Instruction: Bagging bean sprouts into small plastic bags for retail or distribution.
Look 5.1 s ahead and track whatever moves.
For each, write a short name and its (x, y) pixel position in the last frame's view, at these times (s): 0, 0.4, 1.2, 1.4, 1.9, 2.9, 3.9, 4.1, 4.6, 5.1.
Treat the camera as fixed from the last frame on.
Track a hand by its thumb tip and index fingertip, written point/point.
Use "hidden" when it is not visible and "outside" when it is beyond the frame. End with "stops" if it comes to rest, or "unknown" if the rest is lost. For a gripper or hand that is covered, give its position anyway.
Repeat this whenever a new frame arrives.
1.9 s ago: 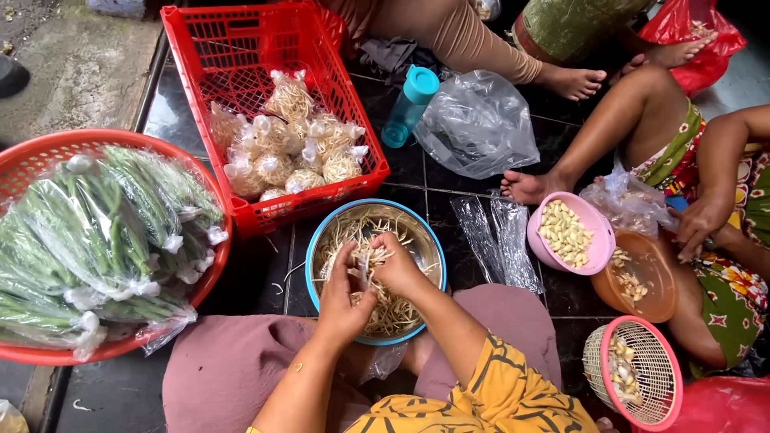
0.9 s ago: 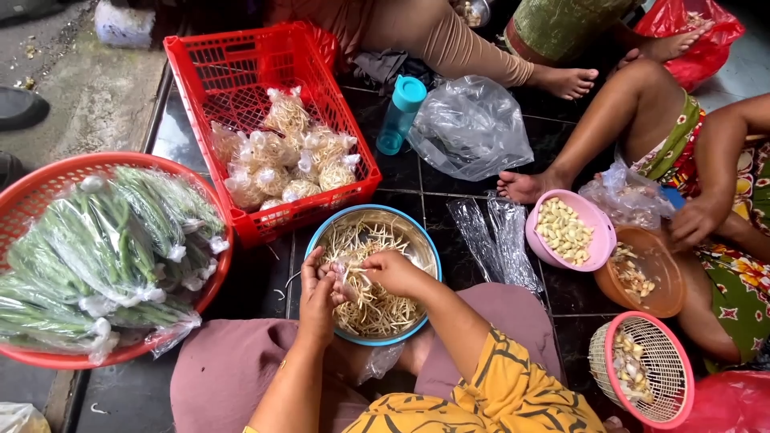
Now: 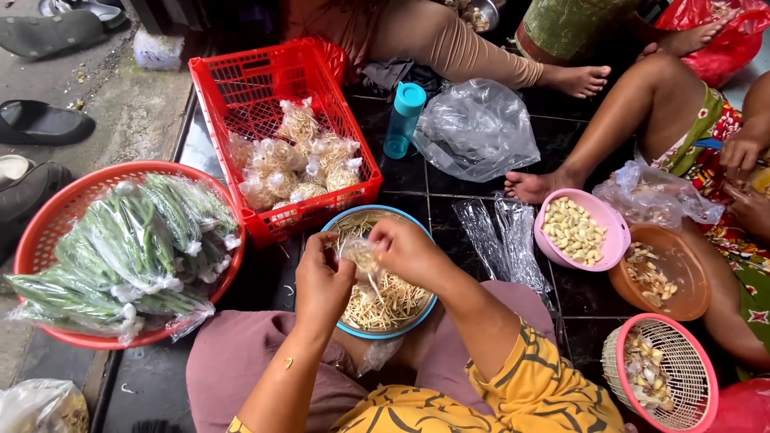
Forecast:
small clear bag of bean sprouts: (360, 257) (360, 264) (347, 270) (362, 272) (367, 271) (333, 313) (396, 330) (362, 317) (348, 291) (353, 284)
left hand: (345, 264)/(338, 240) (344, 263)/(339, 238) (330, 259)/(329, 255) (343, 266)/(339, 262) (353, 282)/(353, 275) (351, 297)/(354, 305) (374, 307)/(381, 307) (359, 305)/(363, 308) (338, 287)/(347, 284) (351, 293)/(351, 286)
right hand: (380, 257)/(372, 244) (392, 234)/(387, 226) (359, 260)/(359, 246) (375, 251)/(374, 243) (368, 292)/(360, 239) (395, 259)/(387, 238) (387, 295)/(377, 288) (379, 300)/(374, 297) (355, 307)/(359, 305) (359, 297)/(364, 295)

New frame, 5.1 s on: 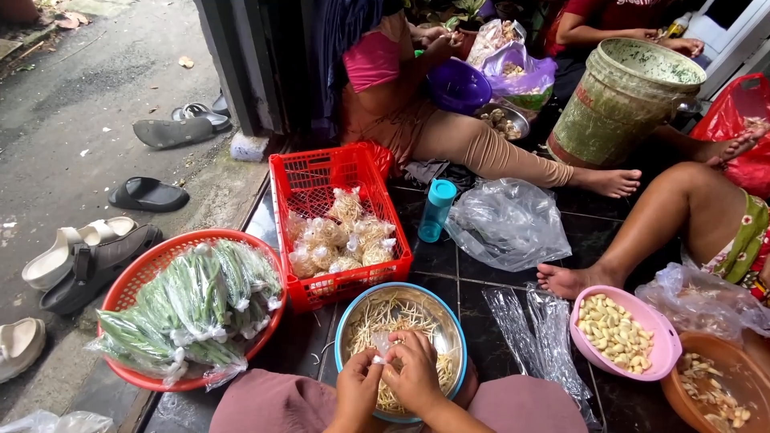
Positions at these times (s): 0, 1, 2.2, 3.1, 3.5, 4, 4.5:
small clear bag of bean sprouts: (381, 355) (376, 372) (379, 375) (383, 387) (382, 388) (397, 384) (382, 350)
left hand: (379, 364)/(380, 358) (372, 374)/(369, 346) (378, 373)/(366, 346) (382, 375)/(391, 375) (378, 379)/(392, 380) (390, 375)/(401, 371) (389, 371)/(378, 328)
right hand: (386, 368)/(390, 366) (383, 368)/(387, 366) (384, 378)/(392, 382) (393, 374)/(392, 375) (389, 377)/(391, 378) (399, 362)/(407, 364) (391, 329)/(392, 330)

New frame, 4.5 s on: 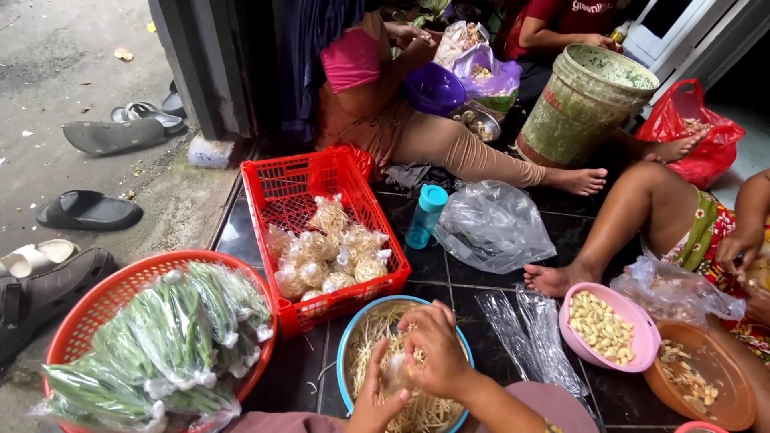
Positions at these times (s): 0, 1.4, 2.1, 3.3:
left hand: (404, 393)/(386, 346) (344, 348)/(332, 338) (352, 361)/(349, 349) (364, 368)/(364, 361)
right hand: (412, 352)/(415, 354) (436, 379)/(434, 349) (686, 406)/(698, 399) (528, 327)/(532, 309)

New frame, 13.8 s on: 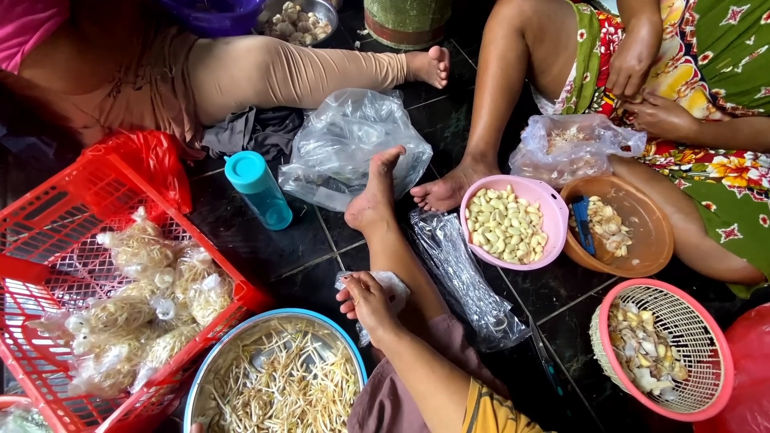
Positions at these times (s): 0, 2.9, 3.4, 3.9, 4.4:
empty clear plastic bag: hidden (296, 405) (290, 392) (276, 358) (273, 381)
right hand: (347, 276)/(343, 282) (372, 185)/(353, 179) (363, 209)/(343, 194) (299, 393)/(293, 385) outside/(284, 431)

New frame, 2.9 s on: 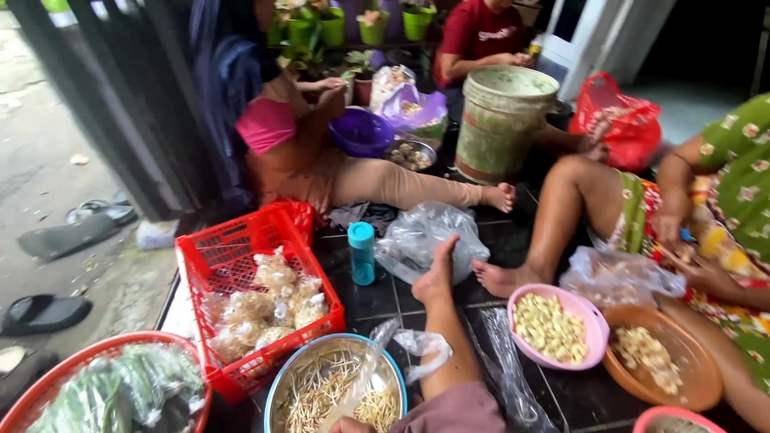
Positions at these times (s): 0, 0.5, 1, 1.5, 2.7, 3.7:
empty clear plastic bag: (363, 379) (358, 375) (345, 361) (341, 372) (323, 397) (315, 418)
right hand: (455, 229)/(440, 232) (444, 248)/(429, 243) (350, 403)/(348, 394) (337, 427)/(338, 419) (332, 432)/(333, 428) (342, 420)/(340, 425)

